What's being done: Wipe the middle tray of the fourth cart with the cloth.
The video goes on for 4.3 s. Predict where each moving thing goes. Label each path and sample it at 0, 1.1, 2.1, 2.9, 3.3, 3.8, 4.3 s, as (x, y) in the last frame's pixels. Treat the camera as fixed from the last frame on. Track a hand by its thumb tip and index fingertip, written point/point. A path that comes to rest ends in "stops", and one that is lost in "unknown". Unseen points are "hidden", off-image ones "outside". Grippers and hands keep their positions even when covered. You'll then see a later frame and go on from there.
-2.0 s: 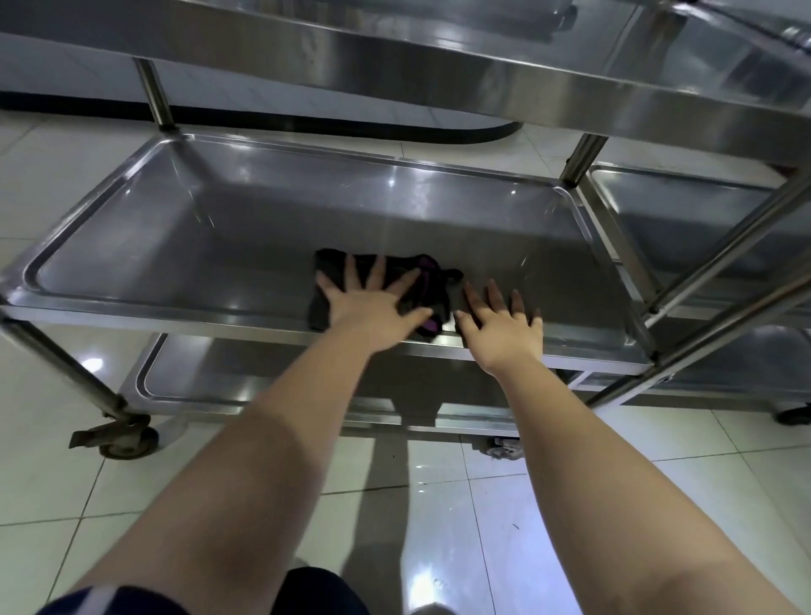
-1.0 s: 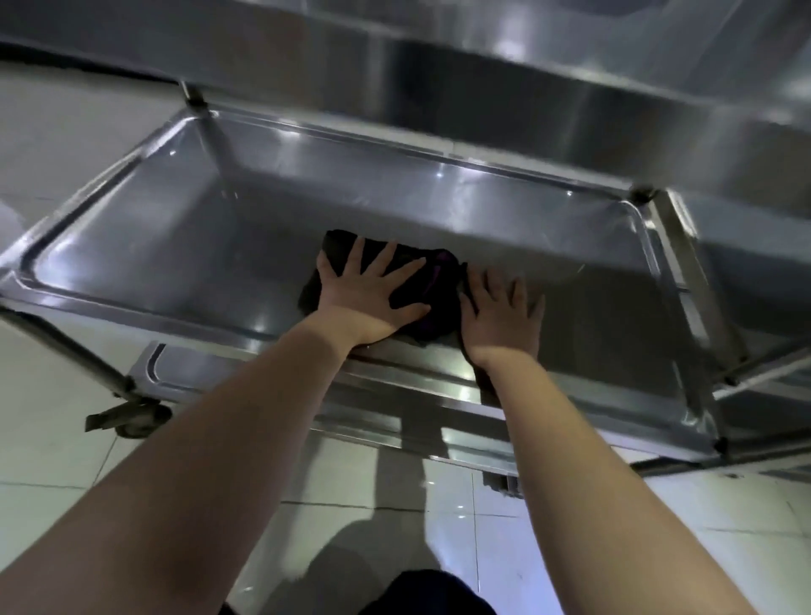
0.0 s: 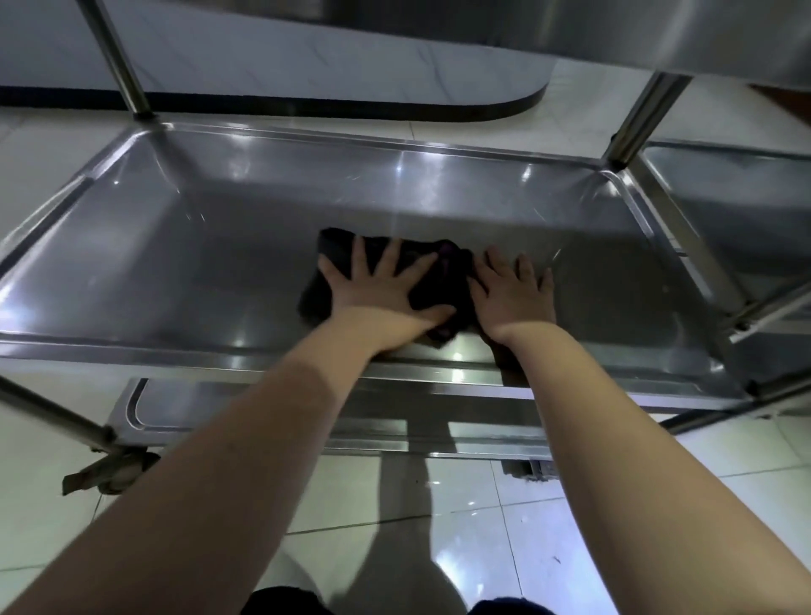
black and purple cloth: (390, 287) (125, 301) (42, 302) (54, 341) (120, 333) (213, 322) (398, 322)
left hand: (447, 314)/(427, 257) (198, 323)/(171, 257) (96, 329)/(80, 255) (141, 356)/(111, 288) (203, 350)/(172, 280) (271, 349)/(238, 282) (374, 290)/(371, 247)
right hand: (472, 278)/(472, 251) (256, 264)/(251, 229) (230, 268)/(227, 238) (220, 277)/(221, 248) (390, 285)/(400, 250) (394, 285)/(404, 252) (437, 246)/(437, 219)

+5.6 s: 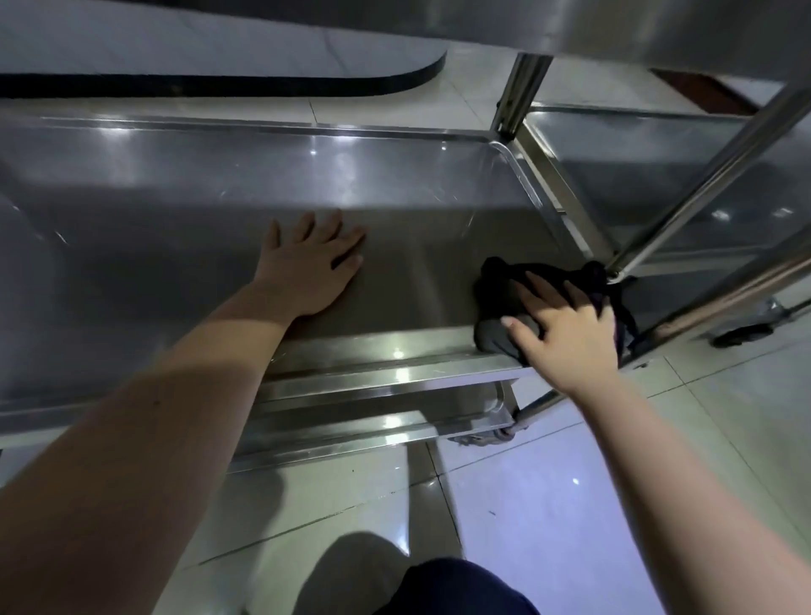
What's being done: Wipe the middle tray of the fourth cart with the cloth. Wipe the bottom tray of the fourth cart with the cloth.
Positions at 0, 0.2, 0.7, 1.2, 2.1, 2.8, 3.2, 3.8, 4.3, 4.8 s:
black and purple cloth: (551, 311) (538, 304) (393, 264) (499, 255) (493, 258) (413, 416) (400, 372) (397, 316) (426, 351) (407, 293)
left hand: (353, 253)/(359, 222) (342, 250)/(347, 219) (300, 219)/(303, 192) (309, 214)/(318, 192) (476, 242)/(471, 223) (399, 409)/(396, 393) (365, 347)/(358, 334) (340, 349)/(335, 325) stops
right hand: (506, 319)/(509, 284) (494, 306)/(496, 274) (338, 284)/(349, 245) (461, 248)/(463, 228) (533, 241)/(525, 224) (446, 410)/(435, 395) (409, 360)/(407, 332) (365, 318)/(371, 290) (397, 363)/(398, 332) (379, 304)/(385, 279)

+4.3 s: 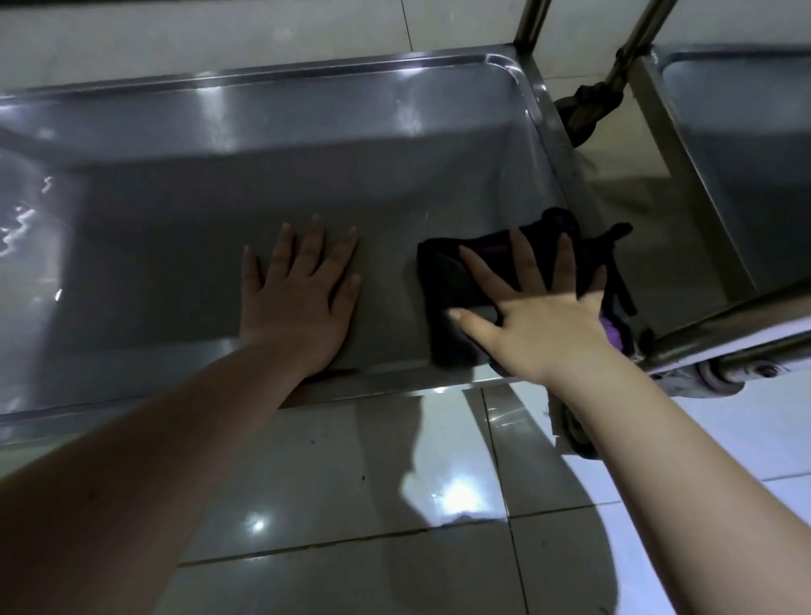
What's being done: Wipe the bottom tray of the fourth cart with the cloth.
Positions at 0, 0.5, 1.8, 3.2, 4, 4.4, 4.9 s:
black and purple cloth: (522, 292) (496, 174) (557, 283) (369, 292) (433, 292) (369, 282) (364, 167)
left hand: (349, 271)/(347, 222) (354, 267)/(348, 216) (354, 265)/(351, 215) (254, 266)/(255, 218) (253, 267)/(256, 217) (249, 268)/(244, 215) (254, 268)/(251, 217)
right hand: (456, 310)/(468, 247) (437, 193)/(457, 146) (488, 295)/(501, 237) (297, 315)/(310, 255) (377, 321)/(383, 257) (304, 302)/(307, 243) (324, 176)/(336, 137)

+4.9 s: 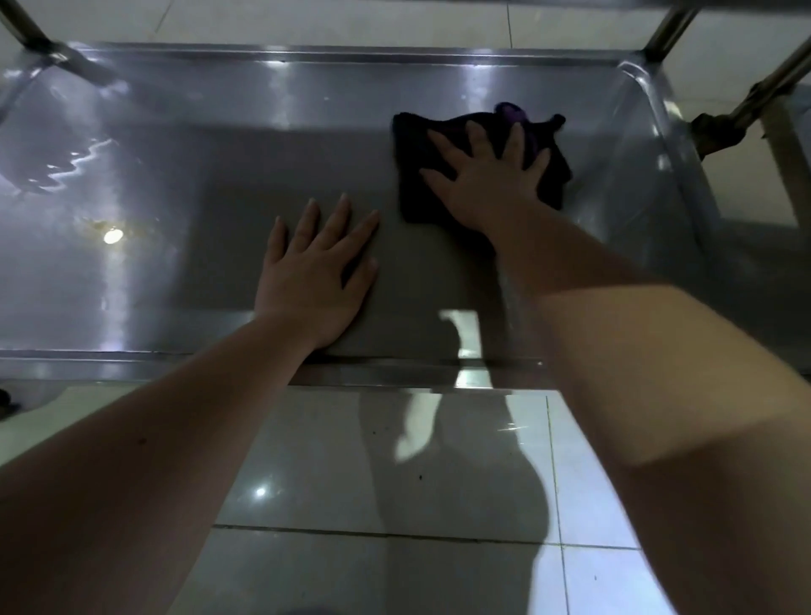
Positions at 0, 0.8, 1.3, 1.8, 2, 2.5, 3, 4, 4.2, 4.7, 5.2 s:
black and purple cloth: (479, 169) (638, 289) (647, 310) (387, 307) (359, 303) (310, 297) (321, 194) (146, 287) (120, 289) (2, 294) (165, 281)
left hand: (369, 257)/(371, 205) (389, 261)/(395, 212) (386, 259)/(397, 214) (285, 222)/(300, 177) (311, 264)/(327, 210) (367, 323)/(346, 245) (375, 230)/(359, 170) (194, 319)/(182, 239) (180, 318)/(164, 240) (53, 317)/(45, 240) (193, 313)/(185, 235)
right hand: (440, 173)/(455, 135) (570, 286)/(595, 240) (578, 313)/(597, 264) (306, 318)/(330, 264) (377, 272)/(396, 230) (418, 292)/(426, 246) (413, 300)/(424, 250) (411, 298)/(421, 249) (389, 290)/(403, 244) (270, 272)/(282, 227) (283, 273)/(286, 224)

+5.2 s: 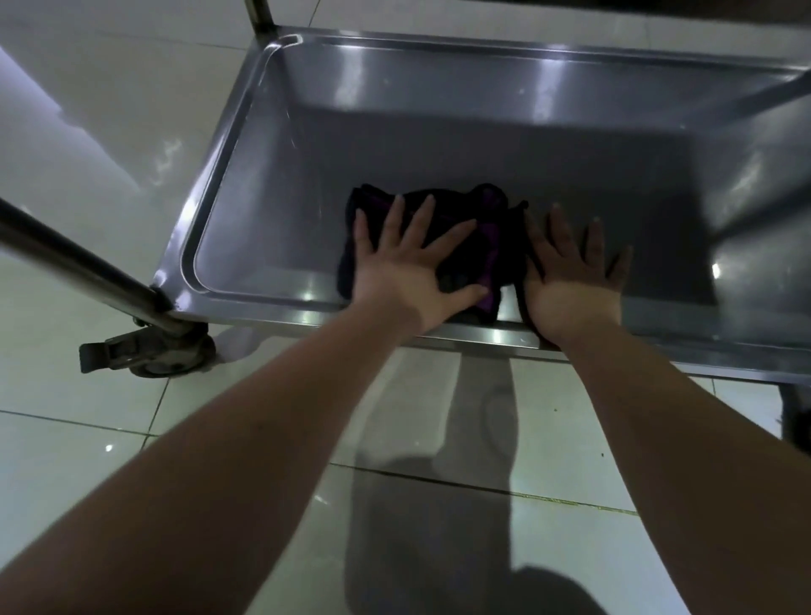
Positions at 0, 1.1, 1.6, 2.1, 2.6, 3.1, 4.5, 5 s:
black and purple cloth: (428, 254) (322, 138) (263, 223) (418, 269) (556, 264) (558, 190) (712, 294) outside
left hand: (459, 284)/(445, 214) (382, 153)/(339, 114) (320, 247)/(290, 190) (475, 306)/(454, 235) (613, 292)/(606, 227) (608, 214)/(596, 165) (700, 274)/(685, 223) (737, 368)/(771, 341)
right hand: (527, 255)/(531, 211) (519, 255)/(527, 212) (520, 253)/(528, 211) (619, 244)/(614, 214) (643, 256)/(646, 216) (639, 254)/(644, 214) (741, 288)/(737, 240) outside

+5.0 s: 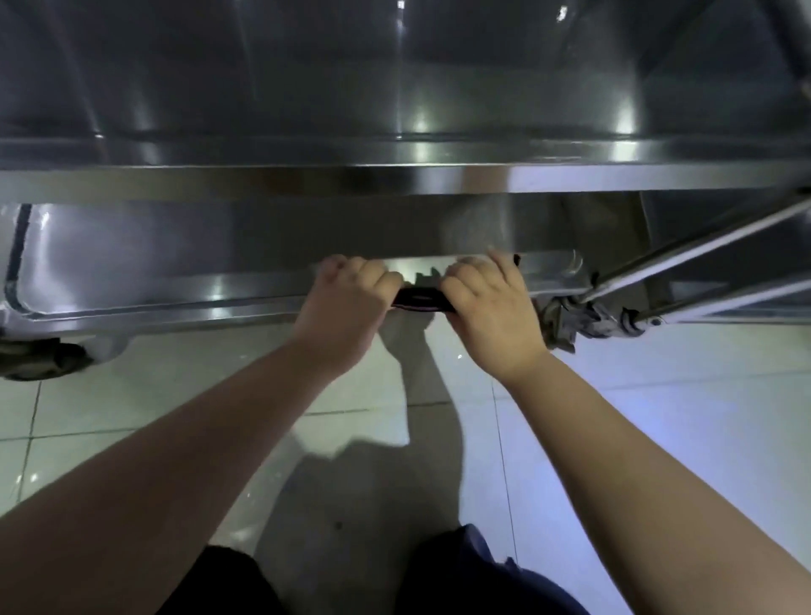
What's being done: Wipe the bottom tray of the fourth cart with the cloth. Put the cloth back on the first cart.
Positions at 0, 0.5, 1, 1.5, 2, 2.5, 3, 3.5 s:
black and purple cloth: (422, 298) (401, 370) hidden hidden hidden hidden hidden hidden
left hand: (368, 304)/(383, 286) (230, 399)/(260, 340) unknown
right hand: (456, 308)/(450, 290) (489, 390)/(492, 325) unknown

